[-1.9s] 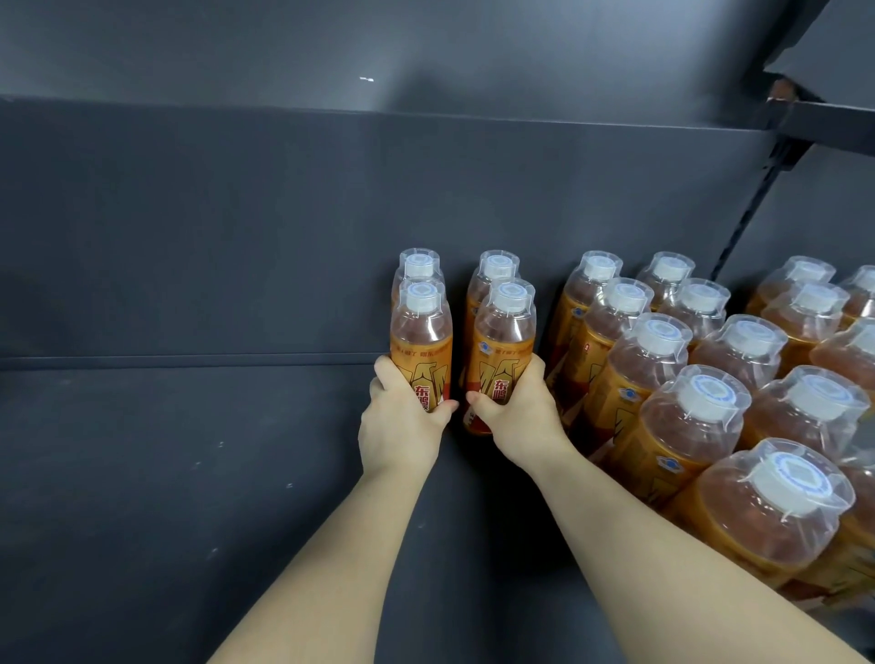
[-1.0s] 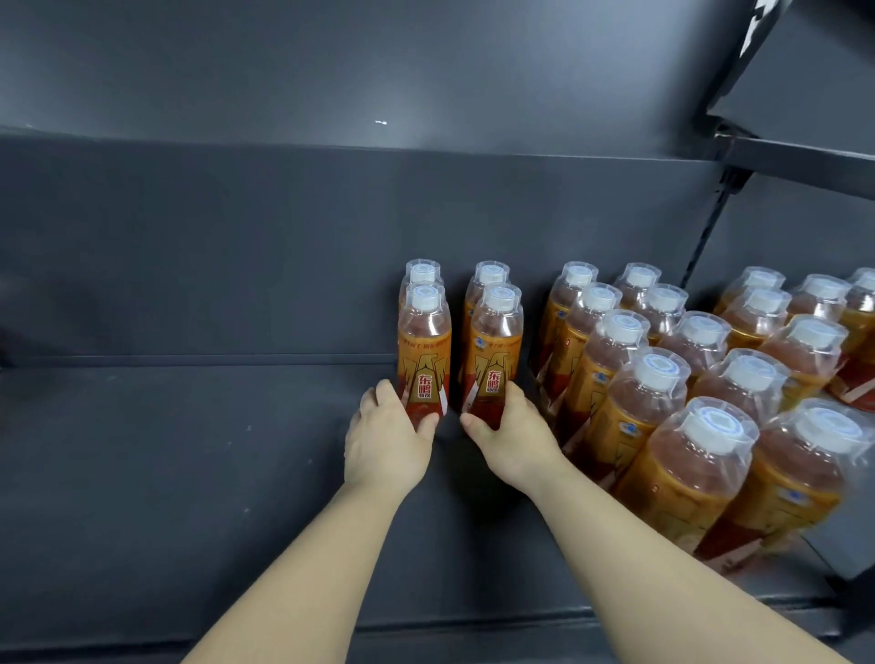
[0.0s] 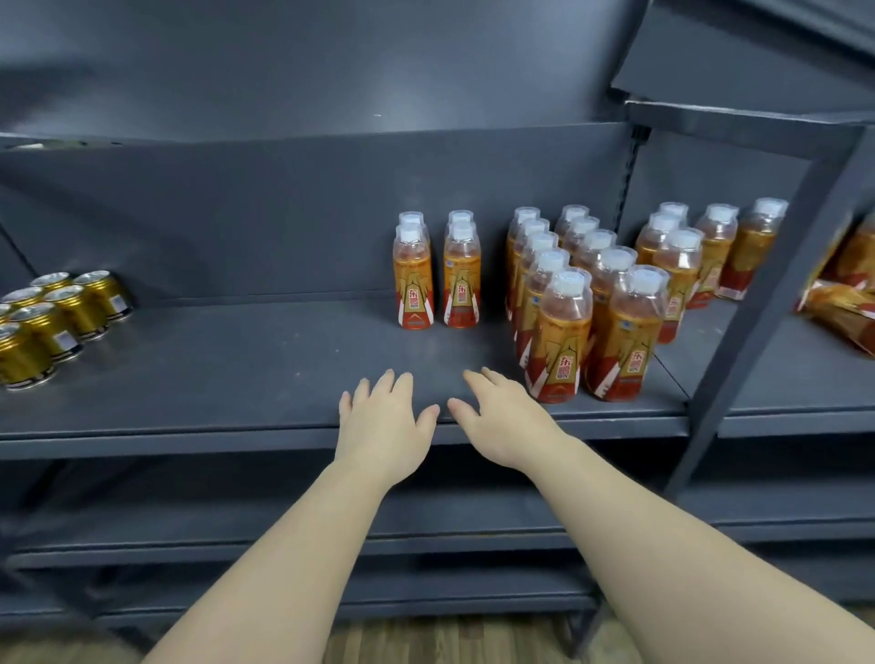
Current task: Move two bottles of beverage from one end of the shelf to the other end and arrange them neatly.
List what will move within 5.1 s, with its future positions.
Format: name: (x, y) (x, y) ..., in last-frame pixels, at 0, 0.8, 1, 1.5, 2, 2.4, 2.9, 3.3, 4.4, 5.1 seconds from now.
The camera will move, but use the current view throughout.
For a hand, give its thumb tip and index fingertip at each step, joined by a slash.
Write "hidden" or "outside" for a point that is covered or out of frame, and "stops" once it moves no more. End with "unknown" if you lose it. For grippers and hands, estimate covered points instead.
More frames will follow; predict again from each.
orange drink bottle with clear cap: (711, 253) (711, 253) (711, 253) (711, 253) (711, 253) (711, 253) (711, 253) (713, 251) (718, 264) (785, 289)
orange drink bottle with clear cap: hidden (799, 263) (799, 263) (799, 263) (799, 263) (799, 263) (799, 263) (800, 260) (800, 264) (846, 291)
left hand: (432, 402)/(405, 370) (703, 474)/(662, 417) (819, 481)/(758, 419) outside outside/(849, 332) (846, 331)/(801, 299) (793, 289)/(748, 269) (753, 272)/(707, 256) (751, 270)/(711, 264) (828, 295)/(771, 274)
right hand: (452, 397)/(467, 367) (733, 470)/(747, 432) (866, 472)/(870, 434) outside outside (865, 313)/(865, 288) (822, 278)/(846, 242) (788, 264)/(824, 236) (788, 262)/(817, 245) (836, 291)/(861, 266)

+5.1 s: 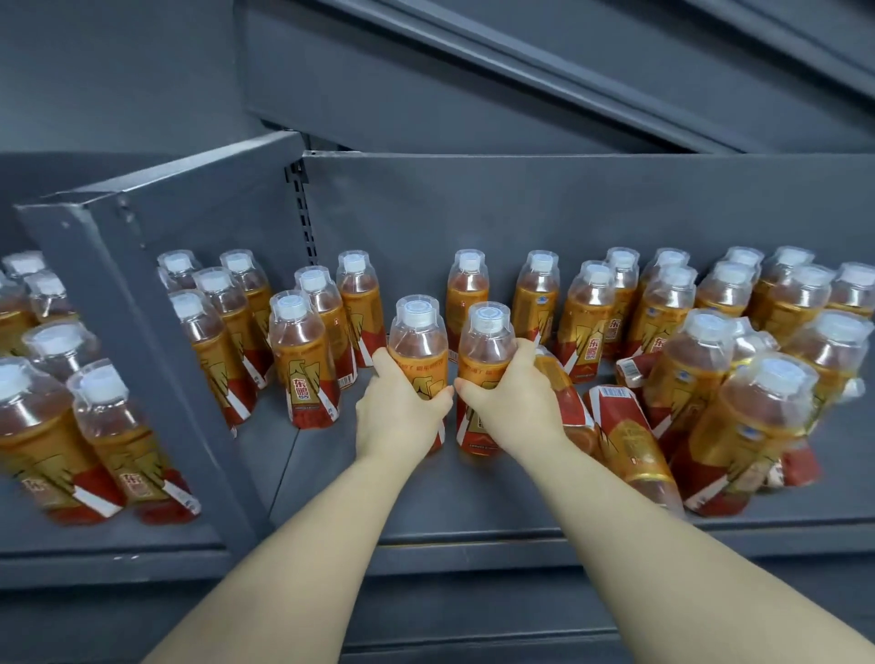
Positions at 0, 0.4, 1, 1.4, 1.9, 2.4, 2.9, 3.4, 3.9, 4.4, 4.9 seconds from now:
orange drink bottle with clear cap: (420, 370) (416, 405) (401, 488) (262, 588) outside outside outside outside (49, 381) (85, 370) (95, 366)
orange drink bottle with clear cap: (485, 375) (479, 432) (479, 575) outside outside outside outside outside outside (9, 359) (13, 358)
left hand: (451, 382)/(392, 352) (436, 434)/(376, 392) (411, 564)/(338, 505) outside outside outside outside outside outside outside (2, 377)/outside
right hand: (459, 377)/(501, 344) (442, 431)/(504, 395) (437, 568)/(512, 522) outside/(394, 613) outside outside outside outside outside/(38, 345) outside/(65, 327) (5, 367)/(68, 328)

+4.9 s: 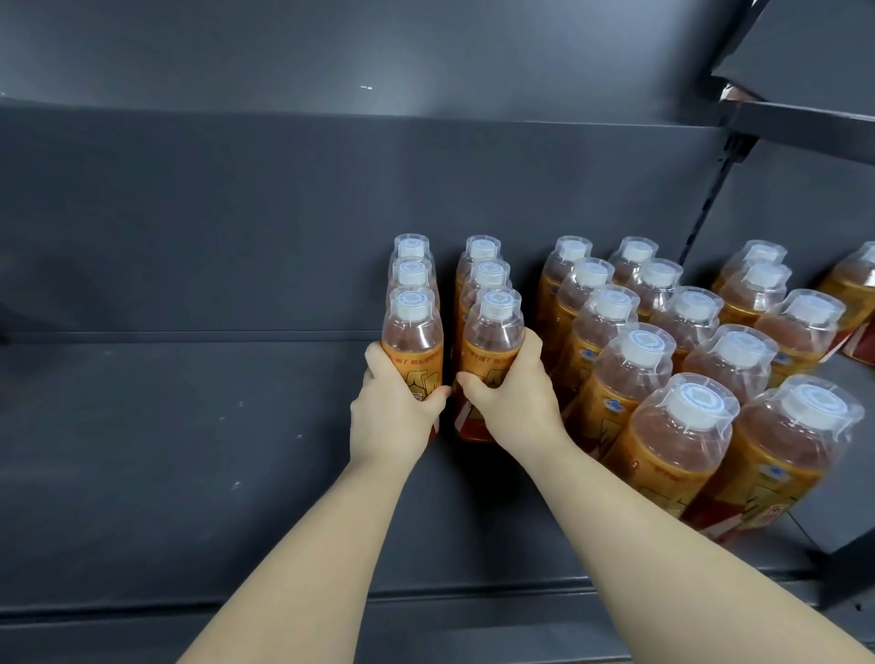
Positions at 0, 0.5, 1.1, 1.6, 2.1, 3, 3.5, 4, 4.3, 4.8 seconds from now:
orange drink bottle with clear cap: (413, 360) (413, 360) (411, 363) (434, 369) stops
orange drink bottle with clear cap: (489, 361) (488, 363) (488, 364) (488, 343) stops
left hand: (450, 381)/(387, 352) (449, 382)/(384, 354) (440, 404)/(365, 357) (417, 455)/(360, 397) (514, 612)/(452, 512) outside outside outside outside (843, 400)/(772, 371)
right hand: (461, 371)/(509, 326) (460, 373)/(508, 326) (464, 416)/(516, 373) (448, 473)/(485, 410) (545, 651)/(547, 540) outside outside outside outside outside

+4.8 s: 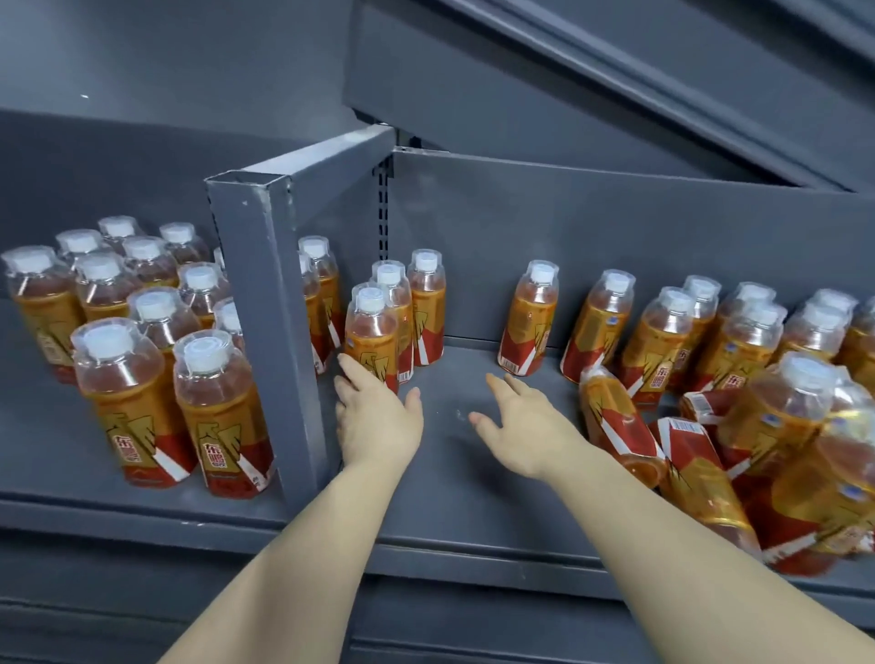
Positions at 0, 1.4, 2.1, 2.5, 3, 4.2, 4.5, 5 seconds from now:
orange drink bottle with clear cap: (372, 342) (359, 353) (359, 353) (384, 359) (386, 361) (306, 629) outside outside
orange drink bottle with clear cap: (396, 318) (391, 313) (431, 341) (452, 351) (461, 359) (432, 633) outside outside
left hand: (413, 386)/(340, 350) (386, 368)/(321, 348) (388, 366)/(322, 350) (415, 371)/(348, 355) (418, 376)/(356, 358) (371, 646)/(265, 606) outside/(15, 650) outside
right hand: (470, 410)/(487, 369) (368, 334)/(402, 317) (415, 360)/(441, 323) (437, 372)/(462, 330) (436, 374)/(470, 337) outside/(447, 567) outside/(225, 590) outside

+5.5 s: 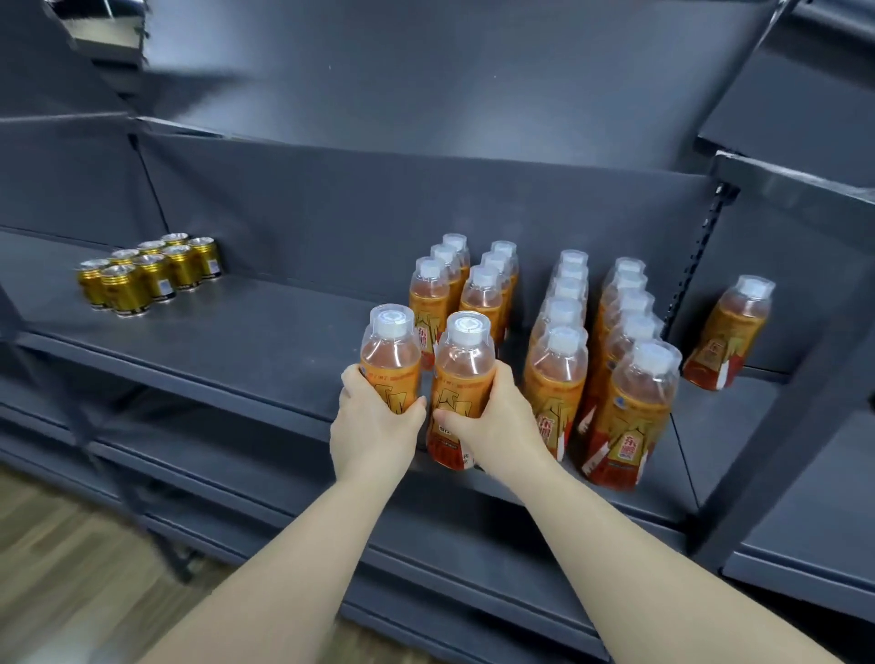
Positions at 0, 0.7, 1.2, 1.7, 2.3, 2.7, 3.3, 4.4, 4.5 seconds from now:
orange drink bottle with clear cap: (391, 374) (419, 344) (428, 344) (433, 341) stops
orange drink bottle with clear cap: (461, 387) (461, 346) stops
left hand: (424, 389)/(367, 366) (434, 349)/(393, 329) (429, 368)/(394, 326) (431, 365)/(397, 335) (431, 366)/(398, 336) (432, 366)/(399, 338) (432, 368)/(398, 339) (406, 389)/(394, 361) (410, 399)/(399, 372)
right hand: (436, 407)/(471, 359) (444, 361)/(483, 326) (432, 371)/(494, 342) (444, 368)/(493, 343) (445, 365)/(488, 342) (445, 365)/(488, 341) (445, 367)/(489, 343) (417, 400)/(451, 366) (418, 416)/(446, 377)

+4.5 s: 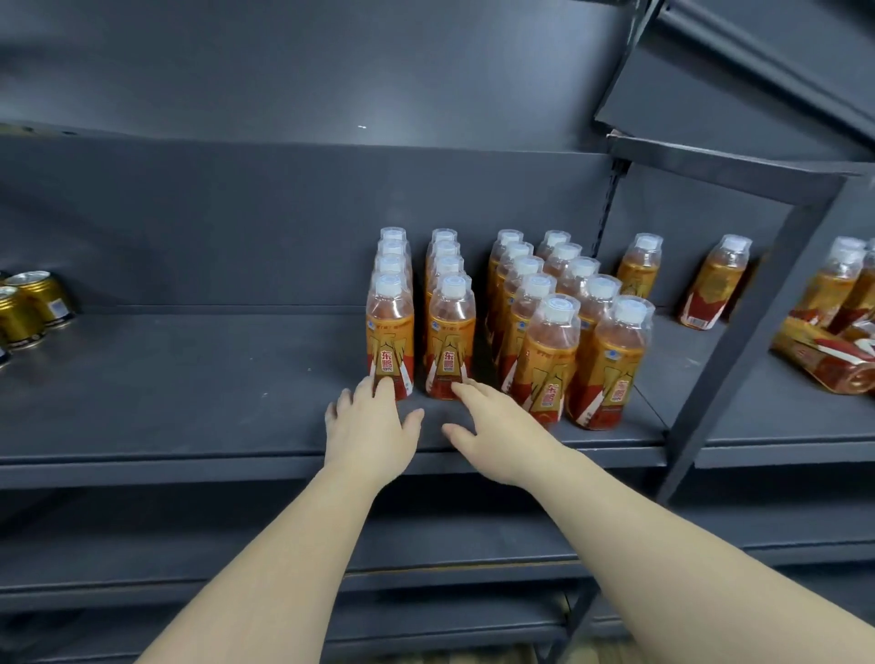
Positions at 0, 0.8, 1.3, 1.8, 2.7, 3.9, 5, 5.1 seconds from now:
orange drink bottle with clear cap: (638, 270) (638, 270) (638, 270) (638, 270) (638, 270) (643, 278) (800, 327) (827, 340)
orange drink bottle with clear cap: (714, 282) (714, 282) (714, 282) (714, 282) (714, 282) (716, 282) (842, 330) (870, 343)
left hand: (420, 405)/(392, 381) (864, 583)/(789, 502) outside/(874, 448) (858, 409)/(810, 375) (735, 336)/(695, 320) (656, 295)/(610, 290) (805, 350)/(750, 339) (834, 363)/(772, 350)
right hand: (443, 419)/(451, 372) outside outside (874, 402)/(871, 371) (772, 326)/(771, 297) (695, 295)/(717, 287) (812, 348)/(836, 333) (836, 363)/(859, 347)

